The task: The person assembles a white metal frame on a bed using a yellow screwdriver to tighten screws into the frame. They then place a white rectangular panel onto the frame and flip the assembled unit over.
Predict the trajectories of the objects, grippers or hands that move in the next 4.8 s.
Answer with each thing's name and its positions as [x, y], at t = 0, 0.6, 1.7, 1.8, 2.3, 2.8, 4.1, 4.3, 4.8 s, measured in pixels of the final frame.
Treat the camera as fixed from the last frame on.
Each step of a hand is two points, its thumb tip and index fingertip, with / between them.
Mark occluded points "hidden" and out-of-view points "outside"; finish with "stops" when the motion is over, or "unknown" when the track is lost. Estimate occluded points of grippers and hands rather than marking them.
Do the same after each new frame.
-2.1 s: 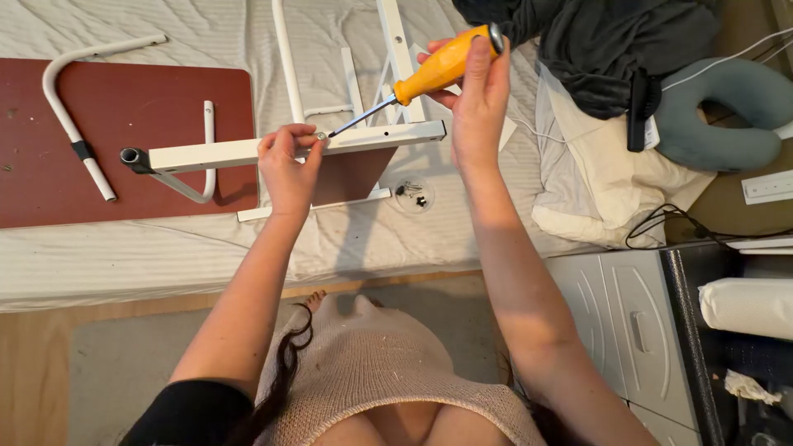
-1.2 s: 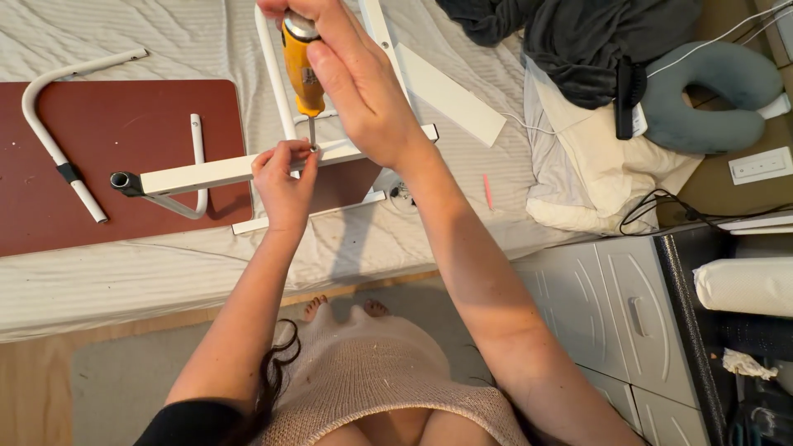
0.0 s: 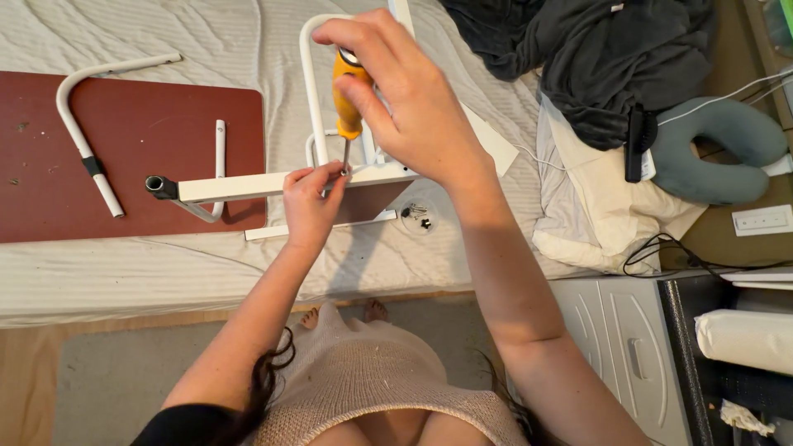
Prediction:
yellow screwdriver: [348, 111] [355, 113] [355, 125] stops
right hand: [341, 85]/[328, 46] [361, 75]/[343, 58] [344, 106]/[339, 72] [355, 93]/[344, 69] [356, 96]/[341, 56] [356, 93]/[340, 60] [364, 101]/[354, 57] [372, 96]/[355, 51] [350, 104]/[340, 56]

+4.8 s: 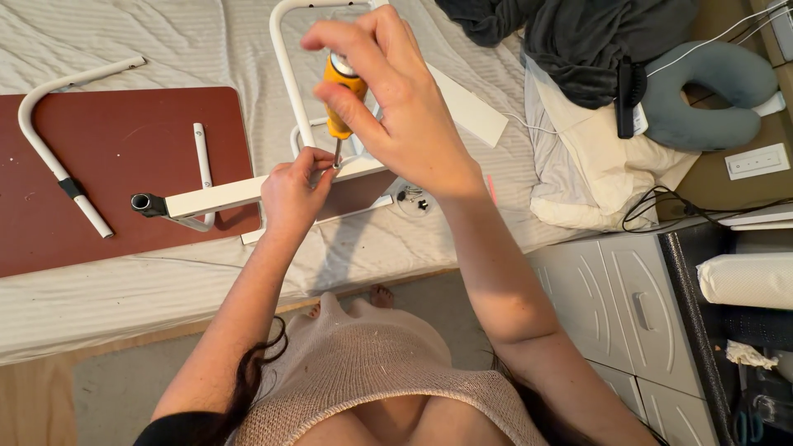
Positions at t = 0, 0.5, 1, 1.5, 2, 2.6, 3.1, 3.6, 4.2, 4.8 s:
right hand: [329, 94]/[312, 43] [345, 91]/[325, 43] [330, 78]/[324, 38] [345, 84]/[319, 55] [334, 87]/[336, 56] [333, 89]/[324, 52] [361, 84]/[330, 35] [331, 126]/[321, 78] [353, 103]/[326, 62] [350, 103]/[336, 69]

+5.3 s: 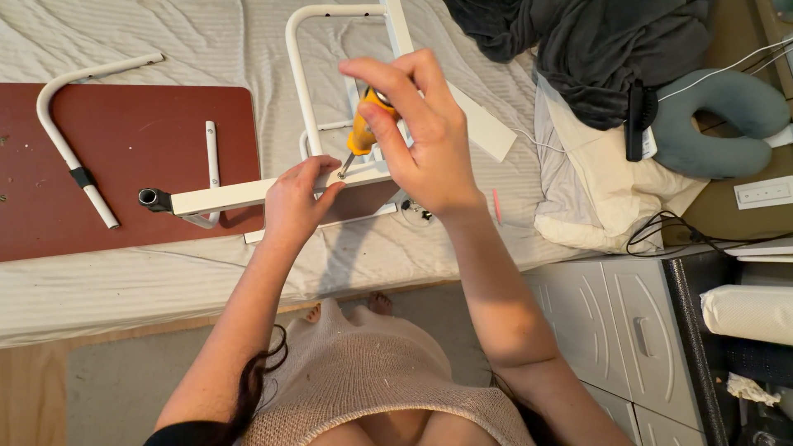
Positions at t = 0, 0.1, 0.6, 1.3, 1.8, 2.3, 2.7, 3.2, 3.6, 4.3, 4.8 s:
right hand: [377, 110]/[361, 80] [373, 99]/[348, 70] [375, 118]/[353, 89] [383, 104]/[367, 57] [363, 123]/[347, 78] [356, 105]/[349, 74] [360, 107]/[349, 73] [352, 109]/[348, 86] [351, 115]/[351, 86] [369, 123]/[363, 78] [370, 125]/[372, 87]

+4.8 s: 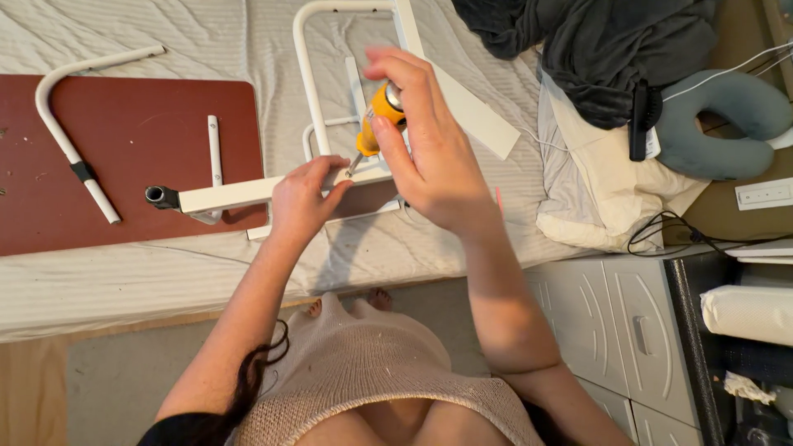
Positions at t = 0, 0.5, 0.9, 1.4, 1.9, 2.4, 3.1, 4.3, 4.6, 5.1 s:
yellow screwdriver: [373, 131] [363, 132] [357, 129] [377, 142] [369, 136] [374, 128] [372, 139] [372, 144] [360, 150] [370, 144]
right hand: [377, 124]/[380, 86] [360, 147]/[353, 96] [344, 138]/[362, 91] [355, 109]/[374, 129] [376, 86]/[367, 113] [381, 58]/[370, 123] [355, 105]/[360, 137] [370, 79]/[365, 106] [351, 112]/[332, 130] [397, 85]/[372, 120]

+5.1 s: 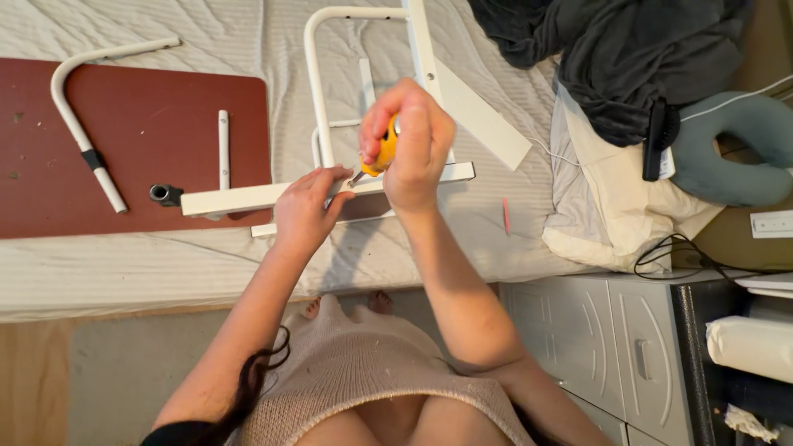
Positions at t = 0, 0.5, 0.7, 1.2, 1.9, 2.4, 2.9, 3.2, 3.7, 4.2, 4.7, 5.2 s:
yellow screwdriver: [382, 150] [374, 155] [372, 149] [372, 140] [363, 155] [364, 152] [376, 145] [364, 159] [392, 157] [368, 164] [378, 158] [370, 142]
right hand: [413, 93]/[385, 126] [383, 124]/[360, 126] [371, 109]/[356, 147] [381, 72]/[364, 119] [382, 95]/[364, 139] [354, 115]/[346, 141] [381, 76]/[381, 119] [357, 132]/[350, 147] [435, 94]/[403, 135] [367, 119]/[380, 155] [427, 89]/[384, 141] [377, 83]/[365, 129]

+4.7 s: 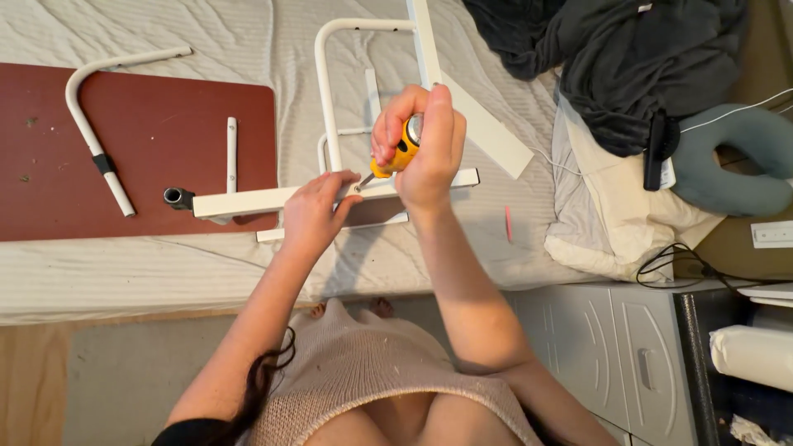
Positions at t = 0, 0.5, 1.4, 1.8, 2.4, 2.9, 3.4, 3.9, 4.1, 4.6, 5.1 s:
yellow screwdriver: [395, 152] [390, 136] [399, 165] [354, 123] [433, 189] [435, 231] [413, 222] [398, 215] [399, 219] [398, 227] [399, 226]
silver screw: [358, 188] [359, 186] hidden hidden [345, 160] stops
left hand: [362, 192]/[353, 172] [363, 193]/[352, 175] [384, 187]/[372, 164] [362, 164]/[357, 157] [429, 217]/[425, 191] [444, 240]/[431, 224] [423, 228]/[415, 208] [405, 224]/[398, 205] [407, 228]/[401, 208] [407, 235]/[401, 216] [406, 234]/[400, 216]
right hand: [444, 86]/[401, 137] [399, 79]/[384, 124] [410, 111]/[397, 148] [327, 124]/[356, 75] [437, 204]/[435, 166] [435, 252]/[426, 220] [451, 197]/[446, 194] [437, 200]/[435, 197] [436, 203]/[429, 198] [438, 200]/[433, 198] [442, 213]/[437, 213]

